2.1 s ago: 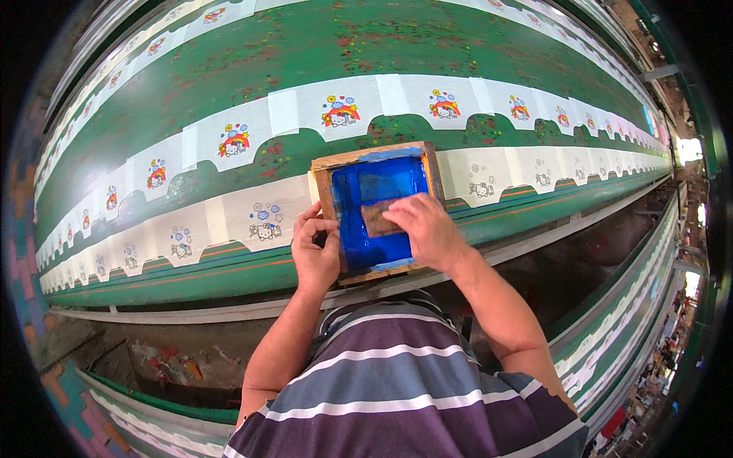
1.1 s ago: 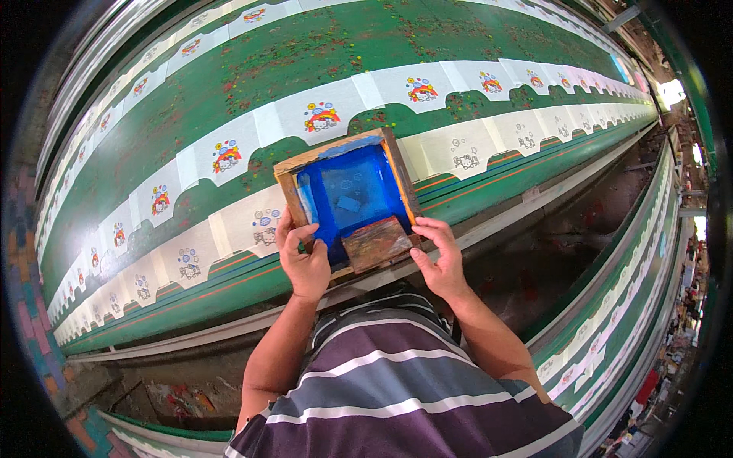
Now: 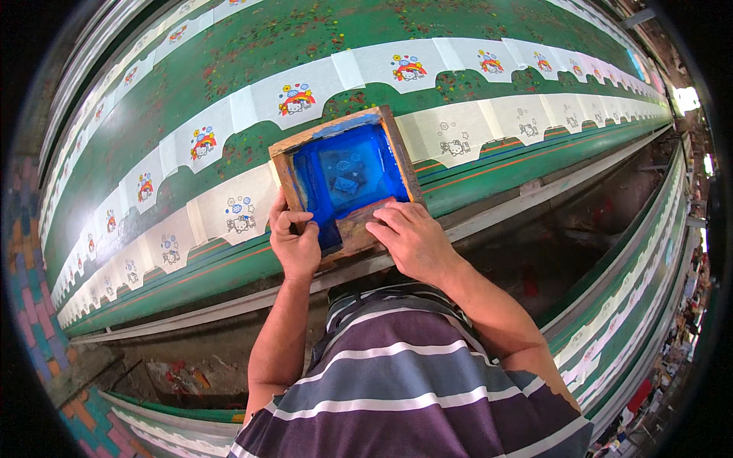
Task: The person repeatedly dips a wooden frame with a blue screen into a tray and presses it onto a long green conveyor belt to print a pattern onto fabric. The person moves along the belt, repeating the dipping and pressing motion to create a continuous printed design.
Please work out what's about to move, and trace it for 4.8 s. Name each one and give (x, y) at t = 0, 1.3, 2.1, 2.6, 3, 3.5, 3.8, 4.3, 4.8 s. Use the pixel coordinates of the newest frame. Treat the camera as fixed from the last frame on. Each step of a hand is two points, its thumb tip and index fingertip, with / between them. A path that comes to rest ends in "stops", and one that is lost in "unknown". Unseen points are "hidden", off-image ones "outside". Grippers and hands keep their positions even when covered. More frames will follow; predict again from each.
wooden frame with blue screen: (347, 184) (354, 186) (348, 181) (440, 156) (446, 154) (444, 155) (443, 155) (439, 156) (436, 156)
wooden squeegee: (366, 227) (348, 152) (372, 227) (464, 196) (472, 193) (473, 191) (471, 184) (471, 182) (437, 118)
left hand: (310, 221)/(309, 218) (322, 222)/(325, 221) (313, 222)/(313, 220) (404, 192)/(409, 186) (410, 189)/(412, 184) (410, 188)/(415, 185) (410, 188)/(416, 184) (397, 178)/(401, 175) (391, 174)/(387, 159)
right hand: (384, 240)/(372, 224) (369, 153)/(348, 146) (406, 230)/(407, 207) (497, 200)/(500, 182) (506, 198)/(508, 181) (485, 206)/(479, 192) (487, 193)/(475, 179) (478, 195)/(468, 180) (451, 123)/(435, 114)

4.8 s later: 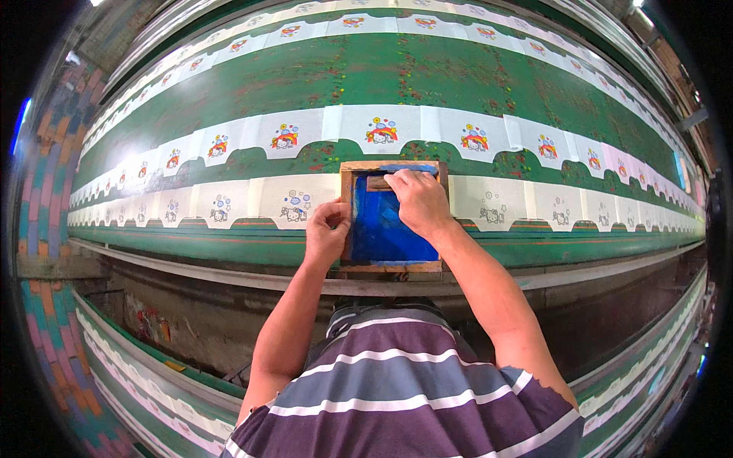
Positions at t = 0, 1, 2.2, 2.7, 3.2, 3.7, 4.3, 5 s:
wooden frame with blue screen: (393, 218) (396, 219) (485, 216) (484, 217) (477, 212) (483, 216) stops
wooden squeegee: (389, 182) (398, 232) (494, 252) (494, 252) (496, 252) (500, 248) (496, 202) (499, 254)
left hand: (346, 221)/(346, 207) (352, 224)/(343, 198) (442, 233)/(450, 220) (438, 234)/(442, 227) (438, 235)/(443, 229) (446, 237)/(449, 232) (452, 244)/(458, 240) (444, 239)/(451, 234)
right hand: (401, 190)/(389, 178) (415, 238)/(398, 229) (520, 266)/(526, 250) (524, 268)/(529, 253) (497, 271)/(497, 255) (508, 258)/(497, 245) (509, 209)/(495, 199) (515, 264)/(523, 246)

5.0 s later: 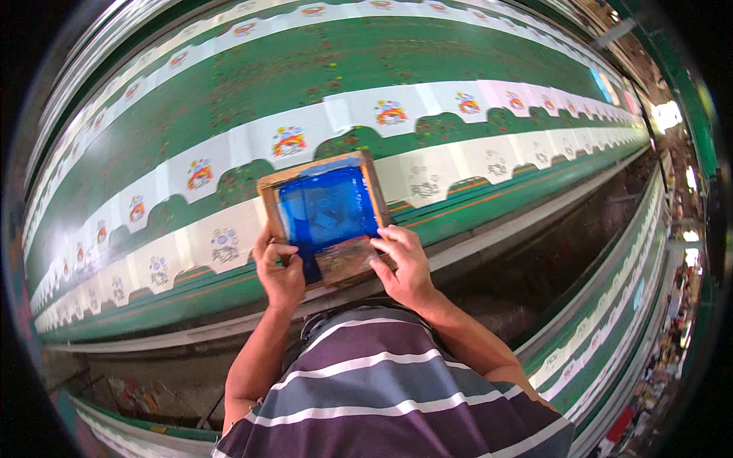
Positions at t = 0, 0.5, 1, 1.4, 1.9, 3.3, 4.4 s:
wooden frame with blue screen: (324, 220) (410, 195) (418, 191) (411, 193) (408, 192) (411, 196) (490, 178)
wooden squeegee: (346, 260) (430, 229) (439, 225) (438, 226) (441, 227) (437, 230) (509, 204)
left hand: (292, 256)/(294, 251) (376, 228)/(380, 221) (379, 225)/(380, 220) (381, 226)/(383, 223) (378, 227)/(379, 225) (382, 231)/(385, 226) (456, 205)/(459, 202)
right hand: (371, 264)/(374, 242) (464, 228)/(466, 213) (470, 229)/(473, 215) (451, 238)/(449, 224) (452, 233)/(440, 222) (446, 246)/(439, 231) (533, 206)/(532, 193)

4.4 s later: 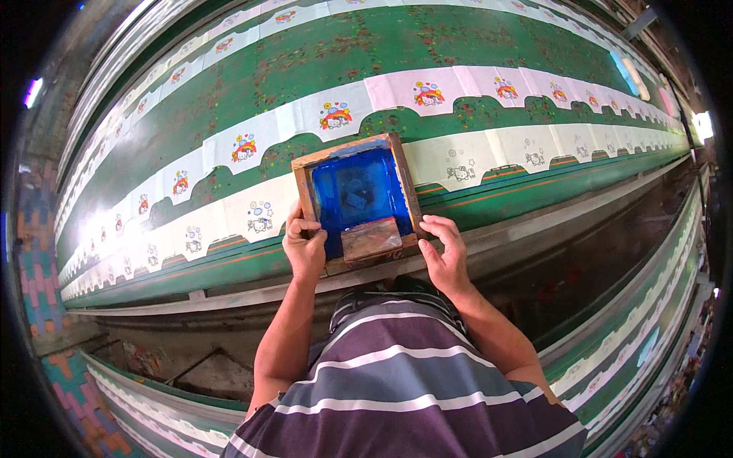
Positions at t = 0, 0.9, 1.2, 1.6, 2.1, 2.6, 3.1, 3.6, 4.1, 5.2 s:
wooden frame with blue screen: (356, 203) (362, 194) (363, 197) (362, 200) (363, 196) (362, 189) (448, 168) (449, 170) (437, 170) (457, 173)
wooden squeegee: (371, 238) (369, 229) (370, 226) (357, 165) (371, 225) (382, 227) (468, 204) (473, 204) (464, 200) (466, 175)
left hand: (322, 232)/(318, 230) (326, 218)/(325, 212) (323, 213)/(322, 206) (322, 218)/(324, 213) (324, 215)/(326, 211) (327, 219)/(327, 204) (407, 194)/(409, 182) (403, 197)/(402, 189) (405, 199)/(404, 191) (423, 202)/(426, 199)
right hand: (419, 242)/(421, 224) (389, 236)/(372, 224) (382, 231)/(369, 219) (377, 169)/(358, 161) (385, 231)/(368, 221) (418, 227)/(422, 205) (500, 210)/(500, 192) (505, 214)/(506, 197) (474, 207)/(461, 197) (479, 181)/(464, 172)

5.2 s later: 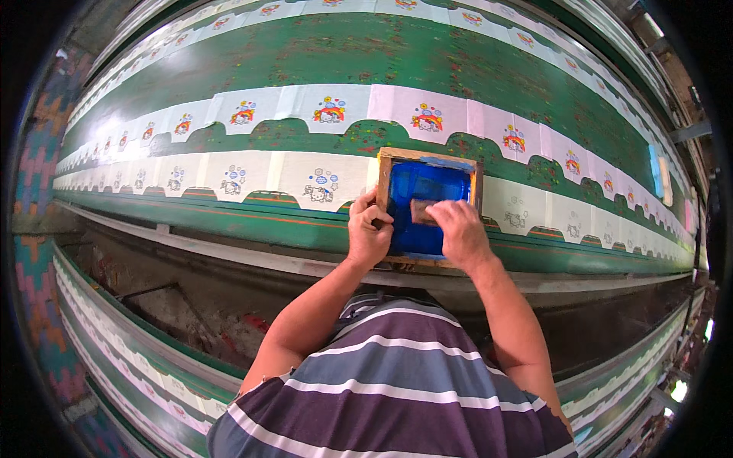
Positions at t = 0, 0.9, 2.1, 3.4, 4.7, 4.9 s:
wooden frame with blue screen: (428, 208) (466, 212) (495, 221) (501, 221) (563, 229) (564, 228)
wooden squeegee: (433, 213) (470, 253) (511, 254) (511, 239) (565, 257) (568, 258)
left hand: (386, 224)/(388, 222) (421, 222)/(426, 221) (460, 232)/(463, 230) (465, 232)/(469, 231) (529, 235)/(535, 232) (529, 236)/(532, 233)
right hand: (444, 224)/(431, 210) (499, 264)/(507, 248) (516, 262)/(511, 249) (520, 247)/(512, 237) (581, 272)/(585, 259) (583, 273)/(587, 261)

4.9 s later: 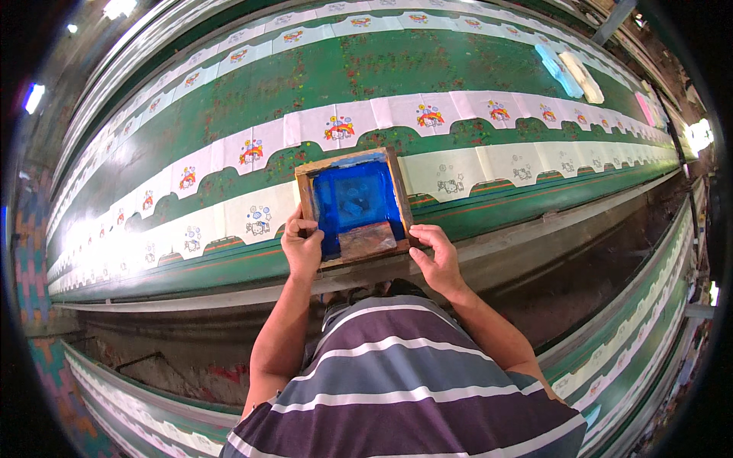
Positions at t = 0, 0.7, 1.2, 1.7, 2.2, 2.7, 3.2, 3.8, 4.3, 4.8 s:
wooden frame with blue screen: (354, 206) (349, 209) (350, 210) (356, 213) (356, 215) (361, 209) (354, 210) (441, 190) stops
wooden squeegee: (368, 239) (362, 241) (360, 238) (366, 246) (355, 195) (363, 223) (362, 241) (456, 223) (462, 218) (465, 226)
left hand: (319, 231)/(315, 228) (312, 237)/(307, 232) (315, 238)/(311, 237) (321, 239)/(318, 239) (324, 239)/(322, 239) (329, 236)/(328, 234) (321, 236)/(320, 230) (404, 215)/(405, 208) (403, 219)/(403, 214) (409, 219)/(410, 217)
right hand: (411, 249)/(411, 232) (370, 261)/(361, 248) (371, 244)/(362, 235) (377, 255)/(365, 242) (371, 200)/(355, 192) (377, 227)/(362, 220) (365, 268)/(372, 262) (472, 238)/(465, 226) stops

